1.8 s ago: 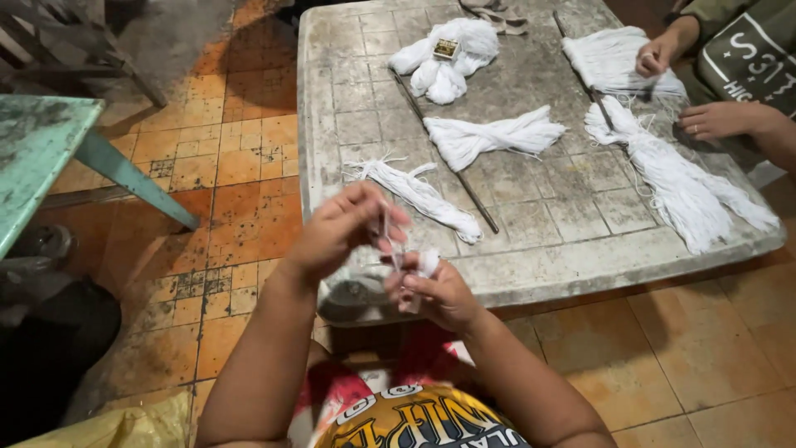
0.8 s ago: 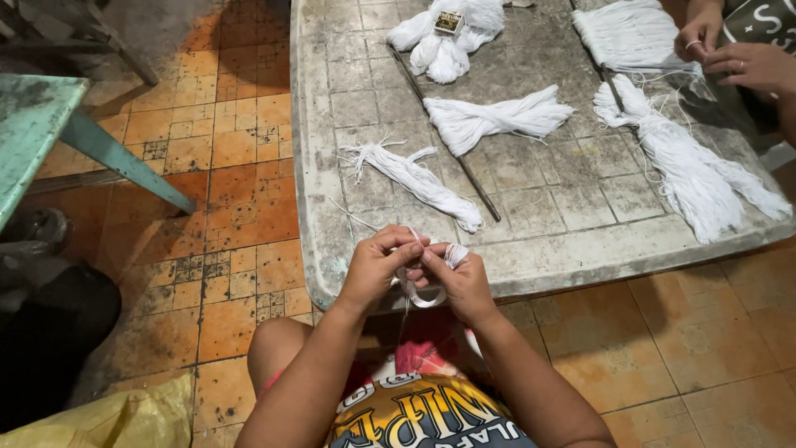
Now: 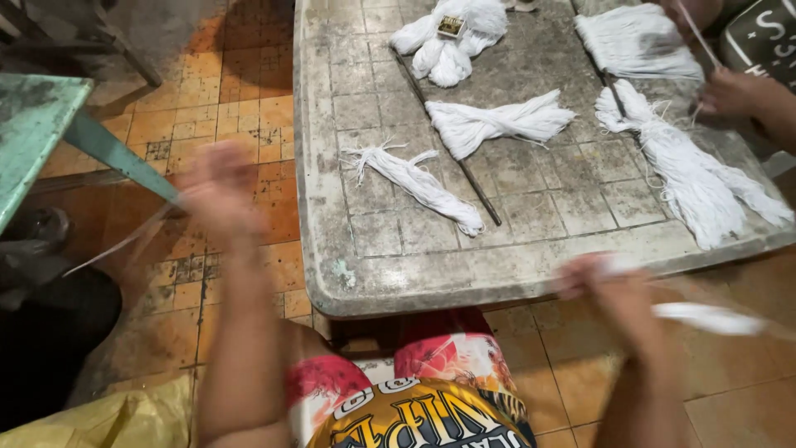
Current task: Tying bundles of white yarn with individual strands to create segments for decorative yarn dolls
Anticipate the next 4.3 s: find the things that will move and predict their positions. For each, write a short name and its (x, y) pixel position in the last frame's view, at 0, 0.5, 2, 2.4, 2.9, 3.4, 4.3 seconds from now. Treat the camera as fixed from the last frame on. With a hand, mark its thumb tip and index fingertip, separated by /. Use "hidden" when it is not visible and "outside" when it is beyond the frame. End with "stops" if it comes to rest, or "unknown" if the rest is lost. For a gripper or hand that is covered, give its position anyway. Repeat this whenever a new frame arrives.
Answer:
long thin bunch of white yarn strands: (690, 311) (475, 288) (476, 266) (475, 265) (473, 267) (470, 268) (446, 268)
left hand: (227, 161)/(238, 159) (453, 271)/(467, 263) (369, 260)/(358, 259) (353, 257)/(341, 256) (339, 266)/(328, 263) (341, 266)/(328, 267) (413, 250)/(428, 236)
right hand: (583, 271)/(567, 275) (452, 266)/(449, 270) (498, 228)/(491, 227) (499, 228)/(492, 228) (490, 231)/(484, 231) (485, 231)/(478, 232) (414, 264)/(414, 261)

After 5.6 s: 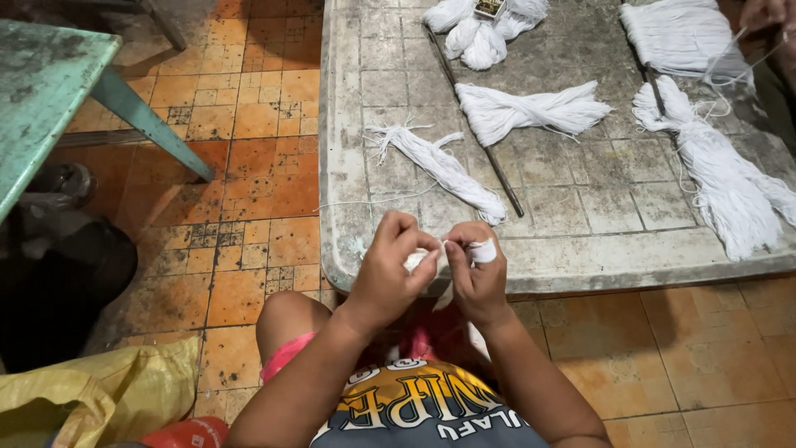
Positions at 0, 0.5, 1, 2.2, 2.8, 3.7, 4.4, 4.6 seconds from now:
long thin bunch of white yarn strands: (470, 254) (475, 249) (471, 258) (511, 233) (431, 221) (455, 235) (490, 252) (489, 251)
left hand: (436, 251)/(433, 247) (437, 247)/(437, 241) (452, 266)/(449, 265) (236, 162)/(245, 175) (398, 211)/(392, 203) (427, 219)/(437, 212) (364, 210)/(365, 206) (375, 213)/(371, 210)
right hand: (445, 242)/(445, 240) (461, 236)/(459, 243) (424, 271)/(502, 186) (431, 234)/(466, 186) (405, 228)/(405, 206) (455, 208)/(452, 206) (525, 217)/(522, 215) (525, 215)/(522, 214)

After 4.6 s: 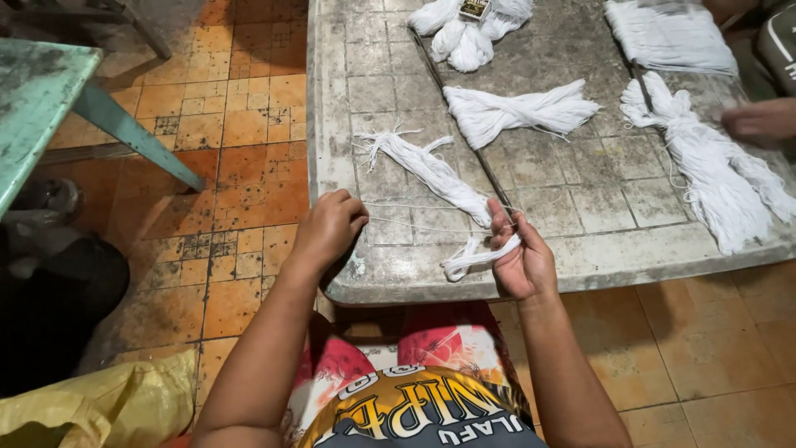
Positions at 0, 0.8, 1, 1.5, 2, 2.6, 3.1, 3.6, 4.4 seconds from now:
long thin bunch of white yarn strands: (483, 255) (469, 262) (495, 269) (491, 255) (467, 246) (478, 249) (485, 249) (467, 262) (583, 247)
left hand: (366, 221)/(362, 217) (350, 199)/(343, 195) (350, 198)/(342, 174) (459, 233)/(471, 225) (448, 252)/(446, 241) (432, 235)/(432, 232) (438, 242)/(435, 236) (449, 245)/(447, 238) (477, 192)/(474, 189)
right hand: (517, 217)/(514, 216) (510, 225)/(507, 223) (524, 228)/(521, 230) (458, 246)/(462, 246) (450, 242)/(448, 241) (445, 241)/(444, 238) (452, 241)/(454, 234) (475, 283)/(443, 202) (517, 229)/(526, 207)

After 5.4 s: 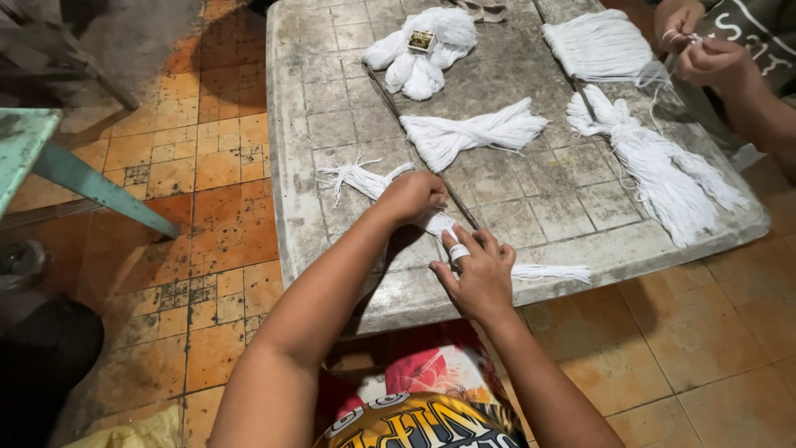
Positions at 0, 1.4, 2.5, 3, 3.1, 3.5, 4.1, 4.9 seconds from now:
long thin bunch of white yarn strands: (516, 270) (498, 272) (467, 273) (467, 277) (466, 278) (468, 278) (466, 281) (493, 288)
left hand: (444, 201)/(445, 200) (248, 198)/(252, 194) (291, 255)/(292, 248) (348, 252)/(343, 247) (347, 252)/(340, 246) (306, 267)/(304, 264) (312, 282)/(305, 278) (320, 269)/(319, 267)
right hand: (433, 264)/(444, 234) (435, 256)/(430, 248) (464, 236)/(459, 236) (472, 232)/(466, 233) (478, 231)/(472, 233) (481, 232)/(476, 235) (473, 238)/(471, 241) (491, 258)/(493, 258)

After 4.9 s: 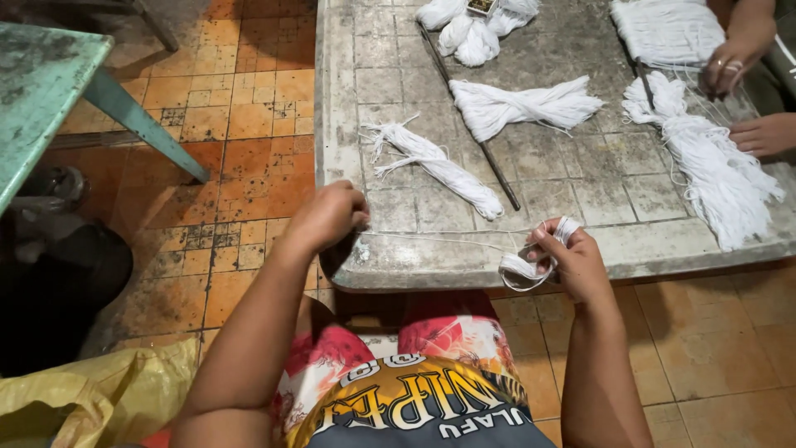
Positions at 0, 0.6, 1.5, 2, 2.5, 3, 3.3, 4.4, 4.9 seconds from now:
long thin bunch of white yarn strands: (532, 264) (531, 263) (503, 258) (530, 250) (487, 253) (464, 271) (442, 276) (482, 239) (463, 273)
left hand: (365, 221)/(363, 219) (425, 227)/(419, 228) (349, 230)/(344, 221) (350, 222)/(349, 203) (444, 239)/(454, 226) (446, 257)/(446, 247) (435, 238)/(435, 232) (440, 242)/(437, 238) (455, 246)/(453, 247)
right hand: (536, 233)/(536, 234) (532, 232)/(533, 234) (507, 239)/(506, 240) (529, 218)/(535, 218) (441, 242)/(442, 238) (439, 245)/(435, 256) (438, 237)/(437, 242) (463, 236)/(459, 247) (432, 292)/(431, 266)

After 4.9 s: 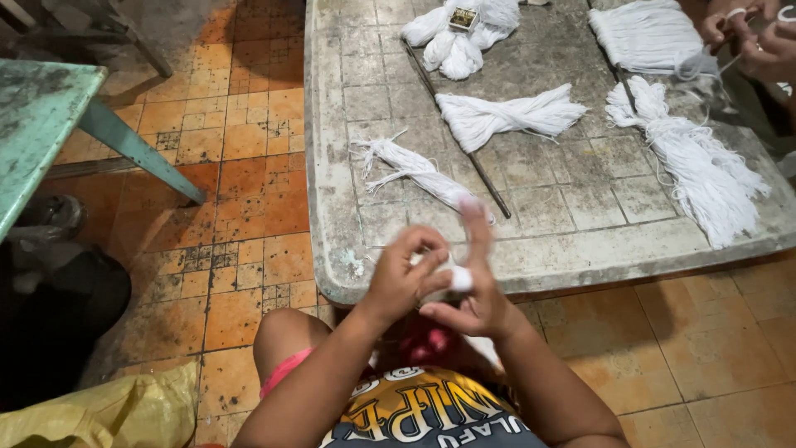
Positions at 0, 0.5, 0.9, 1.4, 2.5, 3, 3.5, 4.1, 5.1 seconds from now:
long thin bunch of white yarn strands: (455, 280) (598, 237) (559, 254) (551, 256) (555, 255) (550, 256) (490, 244) (515, 257) (508, 260)
left hand: (446, 253)/(445, 254) (446, 237)/(444, 242) (455, 208)/(450, 206) (445, 198)/(439, 195) (417, 185)/(418, 185) (165, 178)/(151, 176) (450, 235)/(458, 231) (340, 216)/(343, 207) (334, 234)/(327, 233)
right hand: (424, 300)/(423, 274) (639, 205)/(644, 173) (494, 222)/(492, 204) (475, 224)/(476, 210) (480, 221)/(478, 209) (482, 221)/(483, 204) (446, 247)/(449, 245) (505, 224)/(505, 226) (507, 221)/(505, 232)

